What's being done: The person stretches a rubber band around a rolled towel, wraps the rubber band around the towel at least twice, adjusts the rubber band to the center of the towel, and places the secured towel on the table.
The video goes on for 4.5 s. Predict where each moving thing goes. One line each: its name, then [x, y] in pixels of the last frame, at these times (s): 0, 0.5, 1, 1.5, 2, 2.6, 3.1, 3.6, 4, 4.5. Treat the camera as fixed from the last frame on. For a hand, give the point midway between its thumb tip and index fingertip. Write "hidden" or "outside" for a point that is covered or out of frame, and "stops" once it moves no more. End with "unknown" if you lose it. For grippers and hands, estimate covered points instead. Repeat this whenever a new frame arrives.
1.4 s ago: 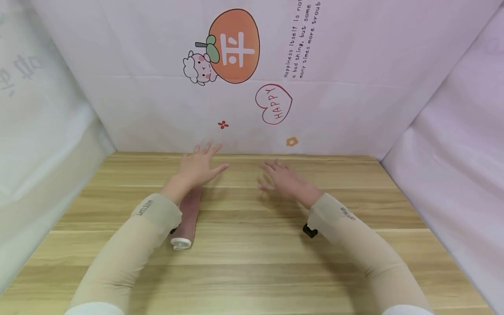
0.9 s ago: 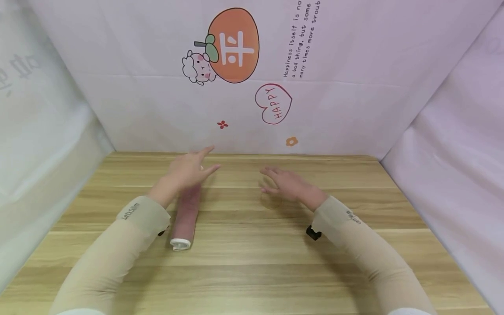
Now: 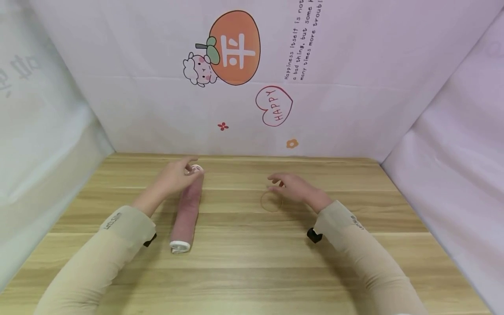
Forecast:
rolled pink towel: [188, 208] [188, 208] [188, 207] [189, 208] [189, 208] [192, 208] [192, 209] [191, 208] [192, 202] [198, 191]
left hand: [204, 164] [198, 172] [195, 182] [196, 186] [197, 187] [196, 193] [198, 198] [199, 196] [201, 188] [207, 183]
right hand: [273, 183] [279, 188] [281, 194] [282, 195] [283, 194] [283, 191] [281, 192] [281, 192] [280, 190] [281, 186]

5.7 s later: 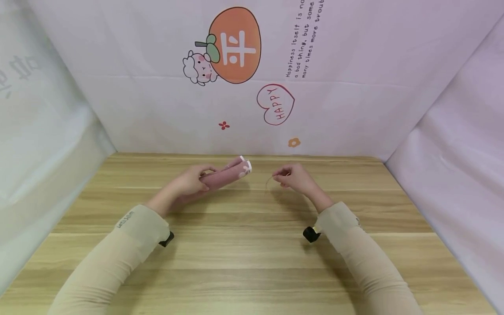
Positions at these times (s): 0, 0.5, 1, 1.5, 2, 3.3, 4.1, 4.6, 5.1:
rolled pink towel: [213, 182] [218, 184] [221, 186] [223, 187] [225, 188] [229, 188] [225, 184] stops
thin tan rubber band: [271, 183] [272, 181] [270, 176] [267, 175] [264, 176] hidden [248, 174] [246, 172] [244, 170]
left hand: [217, 180] [226, 183] [230, 185] [232, 187] [233, 187] [238, 188] [233, 183] [231, 180] [230, 175]
right hand: [279, 177] [277, 172] [273, 166] [267, 163] [264, 166] [254, 171] stops

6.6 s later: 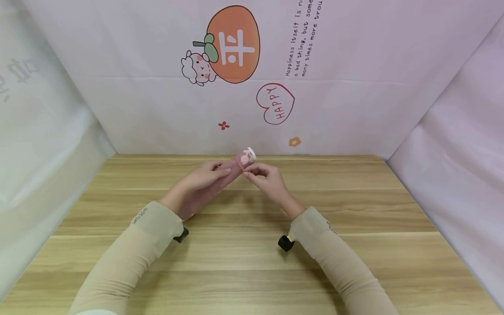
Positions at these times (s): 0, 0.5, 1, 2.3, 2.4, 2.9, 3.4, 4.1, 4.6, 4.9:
rolled pink towel: [218, 185] [218, 184] [218, 185] [217, 182] [216, 181] [212, 178] [209, 177] [212, 179] [216, 178] [218, 176]
thin tan rubber band: [239, 165] [239, 164] [243, 166] [243, 166] [243, 165] [247, 165] [250, 163] [255, 164] [255, 162] [254, 160]
left hand: [234, 167] [236, 166] [236, 168] [238, 161] [237, 160] [229, 154] [224, 152] [227, 154] [229, 150] [230, 148]
right hand: [249, 173] [250, 173] [258, 171] [256, 172] [256, 172] [266, 171] [278, 174] [284, 176] [293, 164] [296, 160]

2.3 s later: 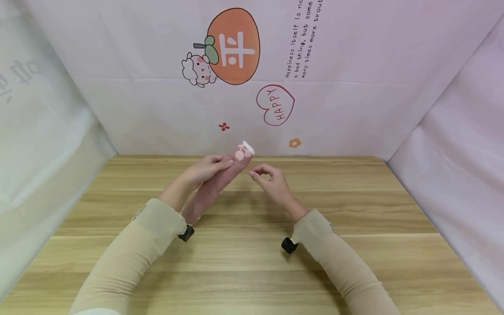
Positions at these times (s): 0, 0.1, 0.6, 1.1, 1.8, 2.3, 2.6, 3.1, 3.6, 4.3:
rolled pink towel: [217, 183] [217, 182] [212, 178] [209, 178] [212, 180] [217, 179] [218, 177] [226, 177] [225, 175] [231, 176]
thin tan rubber band: [243, 167] [243, 166] [247, 166] [250, 164] [255, 165] [255, 163] [254, 161] [257, 158] [257, 159] [265, 158]
left hand: [238, 162] [237, 161] [229, 155] [224, 153] [227, 155] [229, 151] [230, 149] [236, 150] [237, 150] [246, 158]
right hand: [256, 173] [256, 173] [266, 172] [277, 175] [284, 177] [293, 165] [296, 161] [294, 153] [287, 151] [288, 147]

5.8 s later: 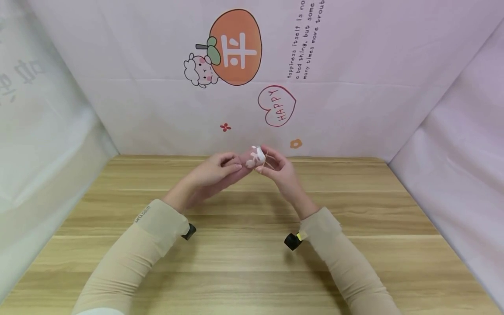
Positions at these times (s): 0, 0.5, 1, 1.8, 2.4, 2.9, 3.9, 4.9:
rolled pink towel: [228, 181] [233, 179] [234, 178] [237, 178] [238, 178] [237, 178] [229, 180] [227, 179]
thin tan rubber band: [265, 160] [263, 162] [258, 171] [251, 179] [249, 179] [249, 176] [252, 163] [247, 164]
left hand: [246, 167] [246, 171] [247, 176] [249, 180] [251, 182] [251, 178] [248, 164] [245, 161]
right hand: [265, 157] [264, 161] [260, 167] [252, 177] [253, 182] [256, 175] [268, 164] [260, 173]

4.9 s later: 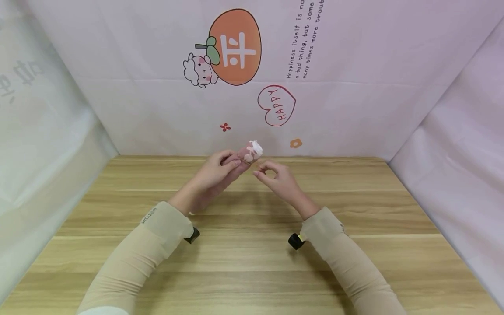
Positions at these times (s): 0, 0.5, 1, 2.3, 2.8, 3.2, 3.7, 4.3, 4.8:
rolled pink towel: [227, 179] [225, 180] [223, 180] [211, 178] [215, 179] [219, 179] [229, 177] [232, 177] [235, 175]
thin tan rubber band: [247, 164] [250, 163] [250, 164] [250, 167] [253, 165] [255, 162] [259, 159] [261, 159] [265, 158]
left hand: [245, 161] [244, 158] [240, 158] [227, 153] [229, 153] [233, 152] [242, 151] [245, 152] [250, 153]
right hand: [260, 173] [265, 173] [267, 178] [273, 184] [281, 180] [287, 170] [295, 164] [296, 157] [287, 150]

